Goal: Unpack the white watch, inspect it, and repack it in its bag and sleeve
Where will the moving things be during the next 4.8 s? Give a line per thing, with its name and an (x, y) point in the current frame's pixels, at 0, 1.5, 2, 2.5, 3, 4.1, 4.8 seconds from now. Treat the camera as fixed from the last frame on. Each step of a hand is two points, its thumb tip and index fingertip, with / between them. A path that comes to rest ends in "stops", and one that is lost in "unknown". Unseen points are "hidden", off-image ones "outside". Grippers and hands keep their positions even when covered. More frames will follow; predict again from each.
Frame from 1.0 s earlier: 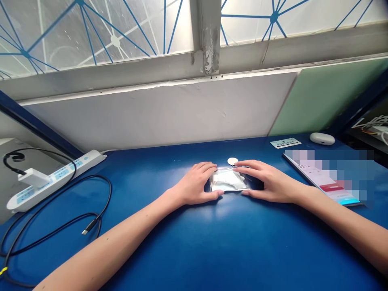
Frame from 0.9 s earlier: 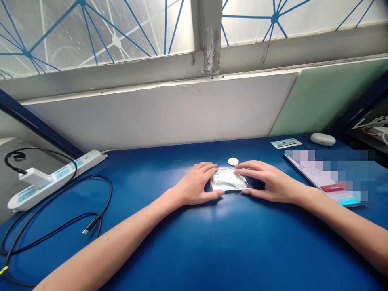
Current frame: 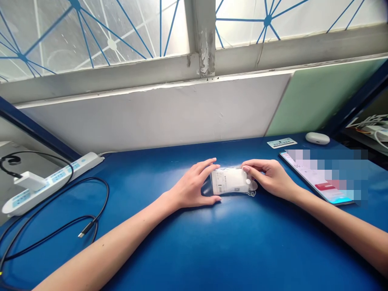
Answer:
right hand: (243, 168)/(240, 173) (239, 190)/(231, 167) (239, 191)/(231, 166) (241, 191)/(234, 165) (239, 193)/(233, 168) (238, 180)/(229, 173) (243, 180)/(227, 174)

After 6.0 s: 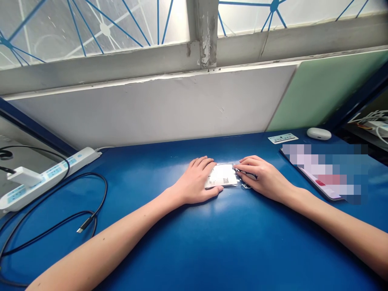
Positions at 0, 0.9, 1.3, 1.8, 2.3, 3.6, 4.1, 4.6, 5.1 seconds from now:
white wristwatch: hidden hidden hidden hidden hidden (241, 173) (243, 172) (241, 169) (244, 154)
right hand: (240, 174)/(231, 172) (238, 177)/(231, 171) (238, 180)/(233, 178) (237, 183)/(231, 181) (237, 181)/(233, 176) (240, 182)/(235, 172) (242, 182)/(235, 171) (241, 174)/(237, 167) (250, 157)/(244, 150)

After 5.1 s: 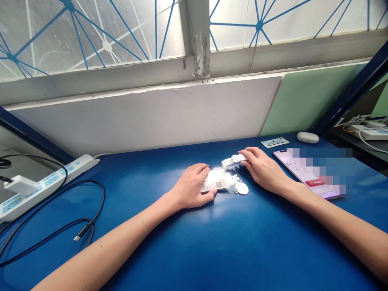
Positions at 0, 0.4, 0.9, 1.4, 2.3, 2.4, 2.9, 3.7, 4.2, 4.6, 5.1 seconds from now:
clear plastic bag with white sleeve and round tag: (218, 179) (220, 181) (216, 180) (205, 174) stops
white wristwatch: (239, 158) (237, 158) (235, 160) (229, 171) (221, 147) (217, 147) (214, 150) (213, 150) (217, 151) (215, 153) (213, 150)
left hand: (214, 191)/(213, 174) (217, 194)/(215, 172) (215, 187)/(205, 155) (226, 189)/(229, 169) (231, 171)/(233, 183) (229, 171)/(232, 183) (227, 172)/(230, 183) (224, 170)/(232, 181) (226, 172)/(233, 181) (224, 170)/(224, 175) (224, 165)/(231, 186)
right hand: (244, 161)/(239, 154) (243, 163)/(237, 154) (241, 165)/(235, 156) (238, 179)/(227, 164) (211, 141)/(202, 146) (205, 144)/(196, 147) (210, 140)/(196, 148) (216, 137)/(196, 147) (217, 140)/(200, 147) (211, 134)/(202, 142) (206, 146)/(197, 146)

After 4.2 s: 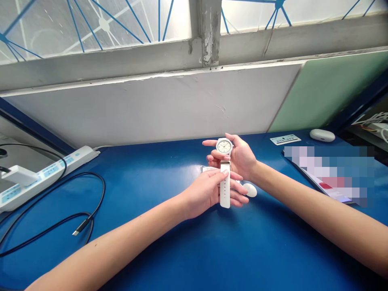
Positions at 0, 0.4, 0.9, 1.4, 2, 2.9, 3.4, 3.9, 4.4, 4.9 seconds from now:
white wristwatch: (224, 146) (223, 149) (221, 145) (224, 141) (226, 139) (212, 151) (216, 150) (224, 157) stops
left hand: (234, 170)/(242, 181) (232, 167)/(232, 173) (233, 162)/(240, 185) (236, 170)/(242, 180) (231, 163)/(232, 158) (223, 152)/(229, 166) (232, 161)/(237, 173) (234, 167)/(243, 182) (238, 176)/(245, 184) (240, 177)/(246, 185)
right hand: (223, 135)/(205, 142) (219, 127)/(208, 136) (213, 140)/(202, 141) (217, 139)/(208, 133) (227, 132)/(218, 128) (215, 137)/(210, 144) (210, 140)/(204, 141) (212, 142)/(205, 136) (223, 127)/(205, 136) (225, 123)/(203, 136)

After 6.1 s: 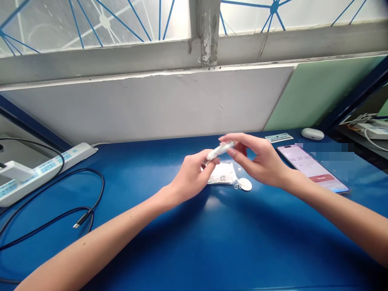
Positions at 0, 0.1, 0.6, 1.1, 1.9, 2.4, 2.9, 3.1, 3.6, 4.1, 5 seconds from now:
white wristwatch: (221, 150) (227, 160) (230, 168) (238, 165) (242, 170) (238, 172) (236, 169) (235, 171) (235, 172) hidden hidden
left hand: (218, 160)/(222, 164) (219, 167)/(226, 166) (225, 179)/(229, 166) (229, 187)/(224, 168) (225, 182)/(221, 166) (225, 183)/(221, 167) (226, 182)/(221, 167) (226, 183)/(221, 167) (225, 183)/(222, 168) (227, 185)/(224, 171) (225, 191)/(226, 168)
right hand: (228, 152)/(220, 143) (236, 164)/(227, 155) (245, 173)/(235, 167) (250, 170)/(241, 165) (248, 175)/(240, 168) (241, 178)/(231, 170) (242, 176)/(239, 171) (242, 176)/(233, 173) (244, 173)/(238, 176) (237, 188)/(229, 178) (238, 177)/(231, 174)

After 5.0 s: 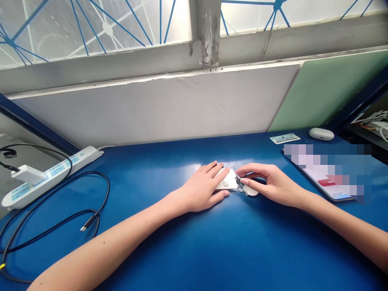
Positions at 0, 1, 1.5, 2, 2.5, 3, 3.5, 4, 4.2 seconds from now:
clear plastic bag with white sleeve and round tag: (229, 179) (230, 182) (230, 182) (229, 182) (229, 183) (229, 182) (231, 181) (233, 174) (243, 161)
left hand: (228, 194)/(229, 171) (235, 205)/(235, 174) (235, 205)/(233, 173) (235, 206)/(234, 173) (240, 219)/(235, 172) (232, 199)/(233, 172) (229, 194)/(236, 169) (228, 190)/(229, 159) (227, 188)/(219, 152)
right hand: (242, 181)/(235, 177) (245, 183)/(236, 180) (245, 188)/(233, 178) (239, 195)/(231, 181) (237, 207)/(230, 173) (240, 219)/(231, 173) (247, 176)/(231, 170) (250, 170)/(243, 170) (259, 160)/(256, 159)

